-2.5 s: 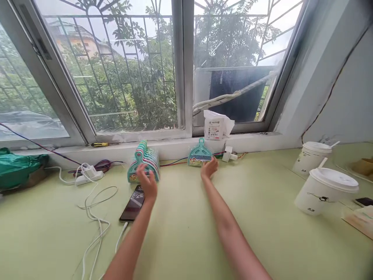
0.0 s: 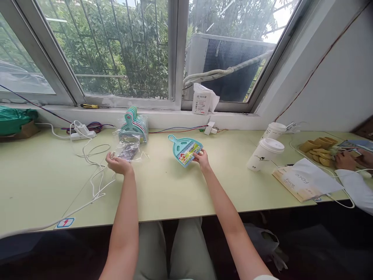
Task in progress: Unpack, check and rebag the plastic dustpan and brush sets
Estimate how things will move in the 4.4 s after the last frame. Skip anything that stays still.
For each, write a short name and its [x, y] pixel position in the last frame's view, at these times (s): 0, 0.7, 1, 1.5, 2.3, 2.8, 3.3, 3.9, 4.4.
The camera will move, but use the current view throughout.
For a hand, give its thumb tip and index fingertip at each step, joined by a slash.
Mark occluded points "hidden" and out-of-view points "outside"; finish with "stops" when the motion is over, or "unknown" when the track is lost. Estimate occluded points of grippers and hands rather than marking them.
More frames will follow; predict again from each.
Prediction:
teal plastic dustpan: [186, 149] [172, 153] [174, 155] [181, 164] [179, 158] [175, 148] [175, 164] [174, 164] [192, 164]
teal hand brush with blue bristles: [185, 149] [171, 153] [173, 154] [178, 163] [179, 160] [182, 162] [202, 165] [201, 166] [185, 168]
colourful paper label: [191, 154] [188, 153] [202, 148] [205, 148] stops
clear plastic bag: [129, 149] [132, 157] stops
left hand: [116, 158]/[112, 152] [165, 151]/[166, 152] [165, 151]/[166, 151] [173, 155]/[177, 157] [174, 157]/[175, 149] [168, 154]/[168, 145] [162, 158]/[163, 157] [163, 157]/[164, 158] [175, 163]/[176, 165]
right hand: [193, 152]/[199, 149] [189, 154]/[189, 155] [204, 149]/[199, 153] [182, 155]/[182, 155] [182, 153]/[185, 154] [185, 151]/[188, 153] [197, 158]/[199, 159] [196, 159]/[198, 159] [183, 161]/[184, 160]

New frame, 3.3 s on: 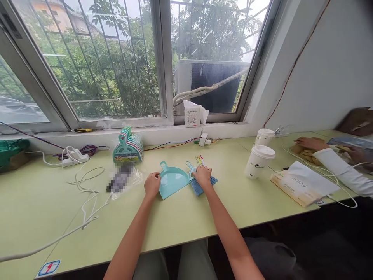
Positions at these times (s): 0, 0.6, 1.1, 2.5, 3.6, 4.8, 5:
teal plastic dustpan: [173, 181] [172, 181] [190, 180] [183, 169] [171, 167] [179, 166] [185, 164]
teal hand brush with blue bristles: [200, 180] [199, 181] [183, 185] [183, 169] [171, 167] [178, 164] [184, 162]
colourful paper label: [200, 160] [200, 160] [200, 160] [200, 160] [193, 164] [182, 169] [188, 167]
left hand: [159, 177]/[160, 175] [159, 175]/[161, 176] [172, 180]/[174, 182] [180, 171]/[178, 167] [166, 168]/[164, 166] [171, 168]/[172, 167] [163, 170]/[162, 166]
right hand: [195, 172]/[197, 173] [193, 174]/[196, 174] [180, 177]/[181, 176] [194, 163]/[194, 158] [194, 164]/[193, 160] [185, 169]/[187, 167] [190, 167]/[193, 164]

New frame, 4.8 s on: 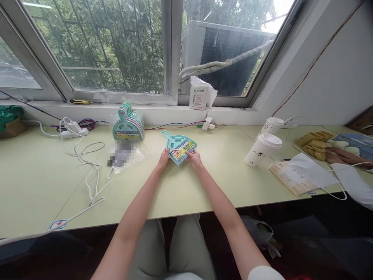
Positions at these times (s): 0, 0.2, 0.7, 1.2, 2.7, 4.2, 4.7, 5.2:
teal plastic dustpan: [180, 147] [186, 145] [189, 144] [181, 155] [178, 147] [182, 144] [185, 144] [186, 143]
teal hand brush with blue bristles: [179, 145] [185, 144] [188, 143] [179, 154] [177, 145] [181, 142] [184, 142] [185, 141]
colourful paper label: [184, 150] [189, 149] [192, 148] [186, 155] [182, 150] [186, 149] [186, 152] [187, 152]
clear plastic bag: [128, 156] [128, 156] [152, 151] [149, 152] [172, 141] [180, 145] [185, 146] [186, 145]
left hand: [171, 149]/[172, 148] [163, 150]/[163, 146] [172, 155]/[173, 150] [158, 154]/[159, 152] unknown
right hand: [185, 151]/[188, 149] [191, 150]/[193, 147] [194, 149]/[197, 146] [190, 154]/[190, 150] [184, 151]/[186, 149] [186, 152]/[189, 148] [195, 145]/[193, 147] [198, 144]/[193, 146]

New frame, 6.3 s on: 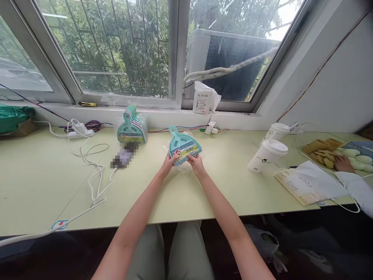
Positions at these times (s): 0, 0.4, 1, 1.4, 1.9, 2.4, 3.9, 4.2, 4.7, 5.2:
teal plastic dustpan: [184, 146] [183, 147] [171, 146] [178, 152] [185, 150] [184, 147] [140, 134] [128, 135] stops
teal hand brush with blue bristles: [182, 145] [182, 146] [170, 144] [177, 150] [185, 148] [185, 145] [140, 133] [128, 134] stops
colourful paper label: [186, 152] [186, 153] [173, 150] [180, 157] [186, 156] [184, 154] [143, 141] [130, 143] stops
clear plastic bag: [184, 149] [183, 150] [171, 148] [178, 153] [185, 151] [184, 148] [140, 135] [129, 136] stops
left hand: [180, 155]/[177, 150] [179, 156]/[176, 150] [166, 154]/[165, 148] [173, 158]/[171, 151] [180, 161]/[173, 147] [174, 155]/[174, 149] [122, 140]/[119, 137] [119, 141]/[118, 140] [118, 145]/[120, 138] [121, 145]/[117, 133]
right hand: [188, 154]/[191, 151] [187, 155]/[190, 152] [189, 162]/[191, 149] [190, 156]/[189, 155] [192, 155]/[197, 152] [191, 155]/[198, 153] [149, 143]/[151, 140] [138, 142]/[138, 139] stops

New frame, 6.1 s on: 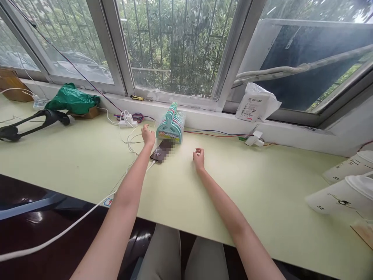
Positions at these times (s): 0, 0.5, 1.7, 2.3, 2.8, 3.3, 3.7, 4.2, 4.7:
teal plastic dustpan: [168, 130] [168, 130] [167, 130] [208, 164] [208, 164] [218, 165] stops
teal hand brush with blue bristles: [168, 128] [168, 128] [167, 128] [208, 162] [207, 162] [217, 163] stops
colourful paper label: [168, 137] [168, 137] [167, 137] [208, 170] [210, 170] [221, 175] stops
clear plastic bag: [168, 131] [168, 131] [167, 131] [208, 166] [208, 165] [219, 167] stops
bagged teal dustpan and brush set: hidden hidden hidden [167, 147] [167, 147] [167, 147] [168, 146] [173, 139] [175, 129]
left hand: [152, 131]/[149, 124] [191, 161]/[195, 153] [177, 153]/[181, 148] [191, 149]/[200, 153] [197, 158]/[194, 153] [200, 158]/[202, 154] [164, 164]/[168, 163] [171, 144]/[172, 149] [177, 129]/[178, 126]
right hand: [194, 152]/[196, 150] [201, 163]/[199, 160] [178, 135]/[178, 134] [221, 164]/[221, 165] [217, 172]/[215, 178] [222, 170]/[222, 169] stops

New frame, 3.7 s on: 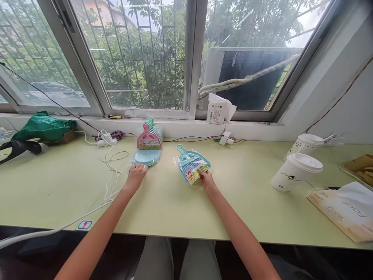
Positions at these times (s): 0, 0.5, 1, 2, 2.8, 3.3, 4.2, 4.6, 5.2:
teal plastic dustpan: [193, 166] [192, 166] [191, 167] [190, 165] [188, 172] [187, 173] [205, 168] [199, 169] [184, 164]
teal hand brush with blue bristles: [191, 164] [190, 165] [189, 165] [189, 164] [187, 172] [186, 172] [203, 167] [197, 168] [184, 164]
colourful paper label: [198, 173] [197, 174] [196, 174] [196, 173] [198, 174] [195, 175] [211, 167] [206, 168] [248, 174]
clear plastic bag: [192, 166] [191, 167] [190, 168] [191, 167] [184, 173] [181, 172] [147, 148] [134, 166] [138, 165]
bagged teal dustpan and brush set: [146, 158] [150, 151] [150, 141] [147, 140] stops
left hand: [143, 176]/[146, 175] [146, 156]/[148, 160] [151, 141]/[153, 138] [169, 158]/[170, 157] [175, 160]/[175, 160] [171, 156]/[171, 155] [140, 153]/[141, 155] [152, 156]/[149, 151] [173, 159]/[175, 158]
right hand: [197, 169]/[200, 168] [196, 170]/[198, 169] [195, 170]/[198, 170] [197, 169]/[199, 168] [198, 172]/[197, 169] [195, 171]/[196, 169] [212, 163]/[214, 164] [207, 165]/[208, 165] [234, 163]/[225, 163]

